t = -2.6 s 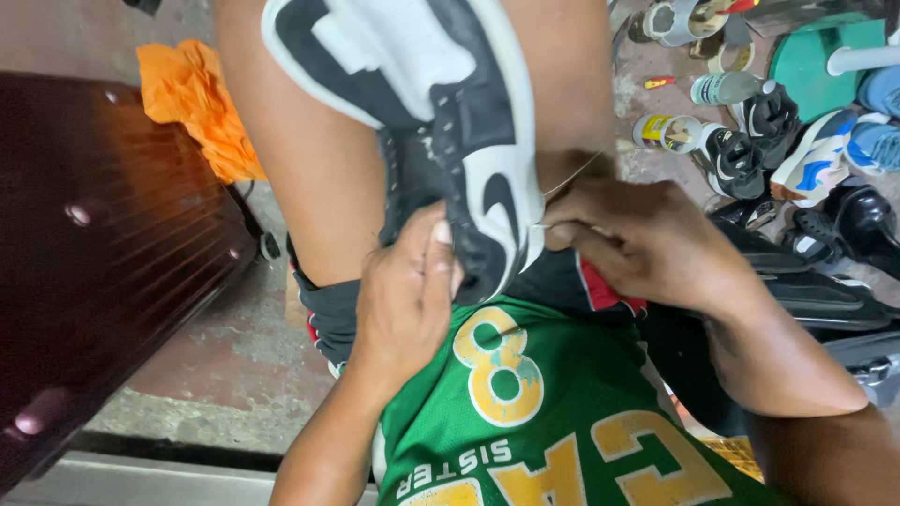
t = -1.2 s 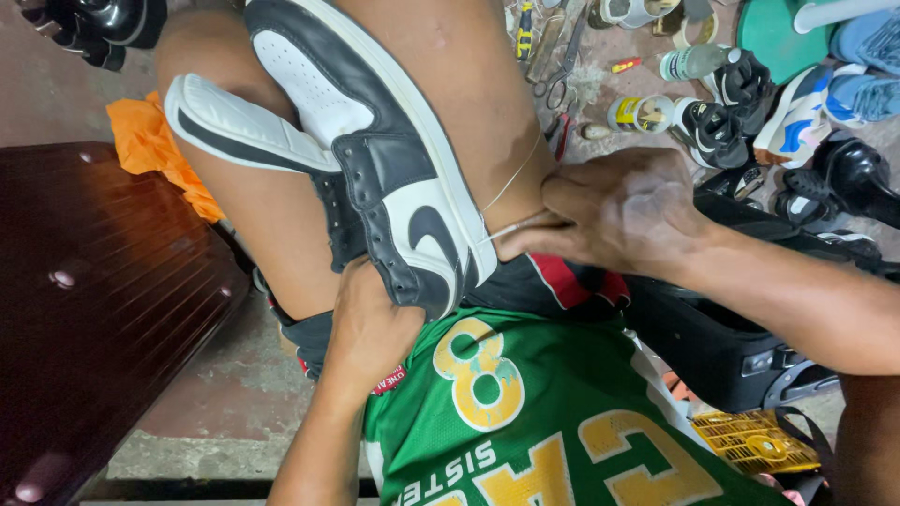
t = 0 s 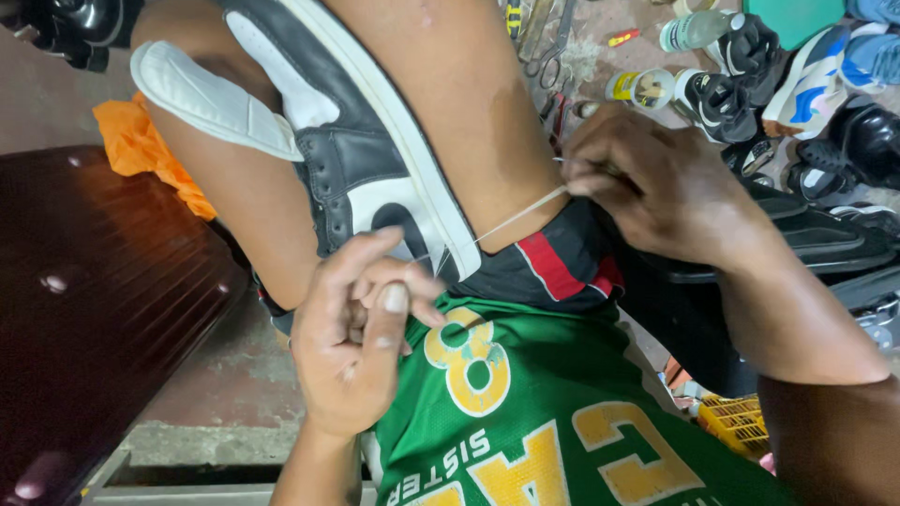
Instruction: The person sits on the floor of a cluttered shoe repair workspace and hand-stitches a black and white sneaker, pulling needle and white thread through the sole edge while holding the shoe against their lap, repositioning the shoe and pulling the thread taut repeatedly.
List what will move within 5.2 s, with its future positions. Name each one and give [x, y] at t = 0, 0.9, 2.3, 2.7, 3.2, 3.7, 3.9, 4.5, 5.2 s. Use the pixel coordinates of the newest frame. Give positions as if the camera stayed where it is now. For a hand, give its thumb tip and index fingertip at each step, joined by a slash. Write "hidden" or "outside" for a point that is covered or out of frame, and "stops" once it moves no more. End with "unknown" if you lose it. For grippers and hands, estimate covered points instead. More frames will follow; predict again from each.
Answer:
black and white sneaker: [363, 148] [349, 150] [364, 151] [375, 148] [372, 132] [355, 146] [356, 149] [348, 128] [351, 159]
stitching awl: hidden hidden [485, 252] [498, 278] [515, 261] [529, 247] [561, 202] hidden hidden
white thread: [506, 222] [514, 235] [483, 232] [464, 223] [556, 188] [281, 271] [490, 231] [502, 157] [497, 199]
left hand: [398, 289]/[388, 231] [522, 297]/[430, 189] [358, 301]/[356, 264] [375, 283]/[382, 255] [384, 270]/[381, 254] [376, 285]/[373, 252] [381, 295]/[380, 244] [404, 251]/[399, 230] [417, 290]/[407, 271]
right hand: [563, 192]/[579, 181] [760, 80]/[768, 44] [448, 301]/[462, 198] [454, 309]/[441, 187] [766, 152]/[800, 65] [505, 256]/[517, 248] [526, 219]/[533, 229] [377, 202]/[404, 212] [589, 150]/[558, 145]

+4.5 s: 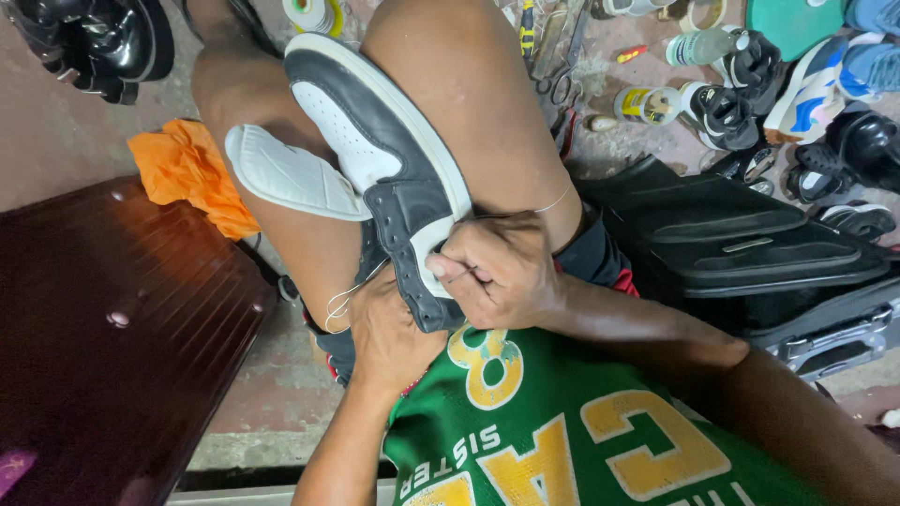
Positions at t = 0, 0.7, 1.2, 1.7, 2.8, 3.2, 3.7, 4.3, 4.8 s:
black and white sneaker: [401, 183] [402, 211] [388, 218] [416, 209] [468, 181] [432, 199] [420, 201] [418, 208] [410, 212]
stitching awl: hidden hidden [505, 292] hidden [576, 257] [570, 256] [563, 254] [553, 252] [546, 268]
white thread: [541, 208] [535, 242] [535, 242] [535, 242] [419, 354] [479, 293] [550, 220] [531, 232] [525, 265]
left hand: [451, 289]/[446, 270] [464, 324]/[453, 306] [453, 319]/[446, 305] [478, 309]/[466, 296] [359, 387]/[379, 381] [437, 306]/[443, 271] [447, 311]/[448, 292] [429, 316]/[421, 287] [520, 301]/[513, 283]
right hand: [436, 256]/[460, 265] [623, 207]/[593, 200] [543, 300]/[514, 279] [532, 297]/[509, 280] [543, 259]/[541, 254] [517, 285]/[508, 276] [535, 294]/[514, 280] [561, 260]/[619, 243] [555, 281]/[603, 264]

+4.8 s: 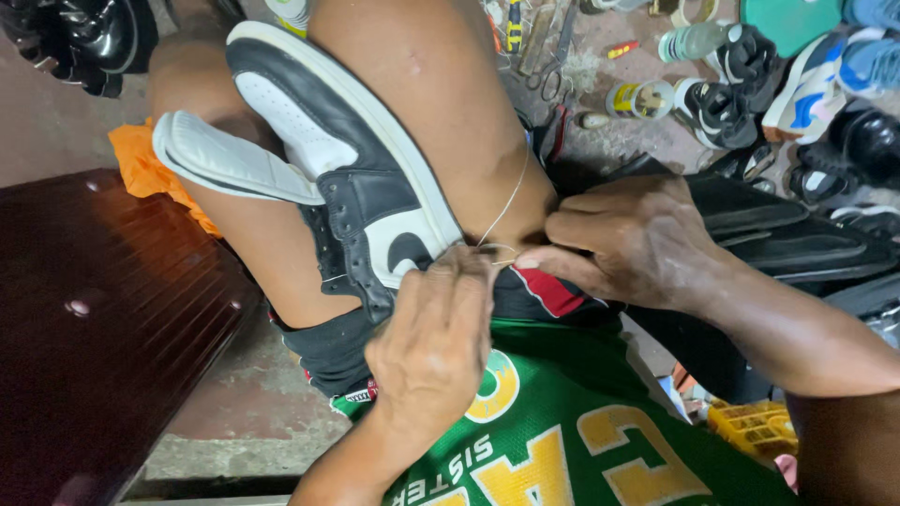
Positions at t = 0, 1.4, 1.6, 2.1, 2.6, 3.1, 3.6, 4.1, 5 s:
black and white sneaker: [363, 180] [367, 183] [366, 188] [381, 186] [394, 177] [414, 158] [415, 160] [390, 180] [374, 190]
stitching awl: [517, 249] hidden hidden [523, 278] [499, 261] [513, 255] [511, 251] [489, 267] [554, 280]
white thread: [495, 246] [485, 218] [481, 235] [491, 257] [487, 257] [482, 262] [299, 321] [326, 306] [486, 241]
left hand: [485, 281]/[476, 259] [510, 318]/[426, 204] [502, 319]/[423, 221] [393, 309]/[379, 297] [392, 307]/[377, 293] [301, 310]/[278, 307] [238, 351]/[258, 346] [241, 341]/[234, 343] [401, 301]/[394, 289]

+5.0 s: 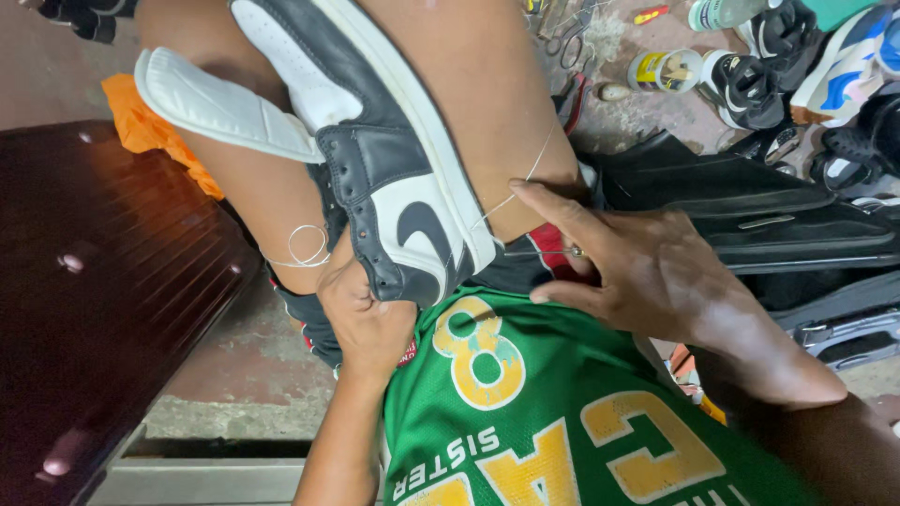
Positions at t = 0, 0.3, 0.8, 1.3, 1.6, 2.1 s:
black and white sneaker: [382, 148] [383, 157] [384, 149] [383, 109] [391, 140] [385, 149]
stitching awl: [570, 252] [511, 242] [513, 216] [477, 188] [533, 179] [625, 164]
white thread: [499, 208] [551, 177] [309, 243] [284, 228] [296, 241] [536, 193]
left hand: [407, 267]/[400, 255] [404, 281]/[400, 227] [430, 270]/[419, 268] [416, 255]/[376, 275] [417, 264]/[383, 284] [452, 294]/[434, 261]
right hand: [527, 301]/[522, 173] [498, 260]/[509, 220] [479, 226]/[499, 242] [424, 159]/[462, 185] [472, 180]/[501, 211] [621, 141]/[586, 162]

